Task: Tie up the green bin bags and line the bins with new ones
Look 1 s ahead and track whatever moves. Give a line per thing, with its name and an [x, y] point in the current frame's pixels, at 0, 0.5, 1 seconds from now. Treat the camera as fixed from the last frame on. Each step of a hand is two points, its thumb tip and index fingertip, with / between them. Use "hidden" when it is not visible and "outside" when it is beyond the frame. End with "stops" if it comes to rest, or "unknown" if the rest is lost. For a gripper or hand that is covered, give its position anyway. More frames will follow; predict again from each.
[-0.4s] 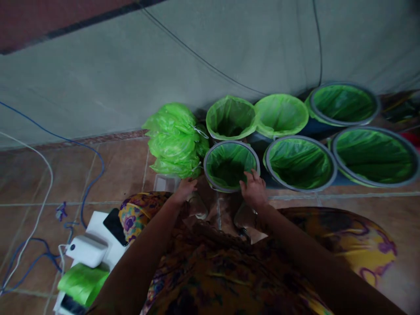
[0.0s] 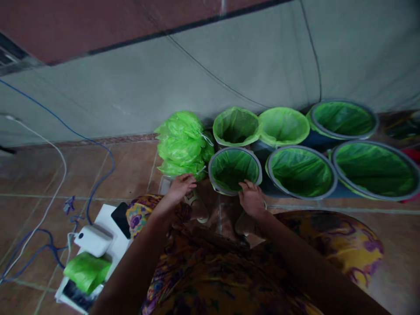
left hand: [195, 177]/[194, 176] [131, 236]/[135, 235] [138, 240]/[135, 235]
right hand: [241, 191]/[239, 184] [204, 195]/[203, 191] [133, 238]/[132, 233]

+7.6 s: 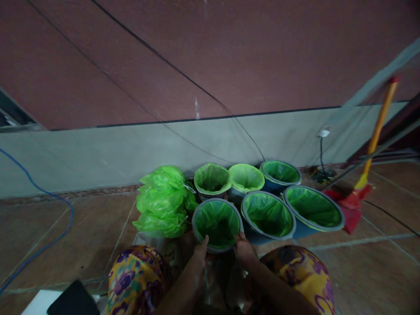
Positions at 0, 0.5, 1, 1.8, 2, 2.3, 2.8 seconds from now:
black smartphone: [73, 301] [73, 301] [73, 301] [73, 301] [73, 301] outside outside
right hand: [236, 248]/[234, 238] [238, 239]/[236, 235] [242, 240]/[244, 232] unknown

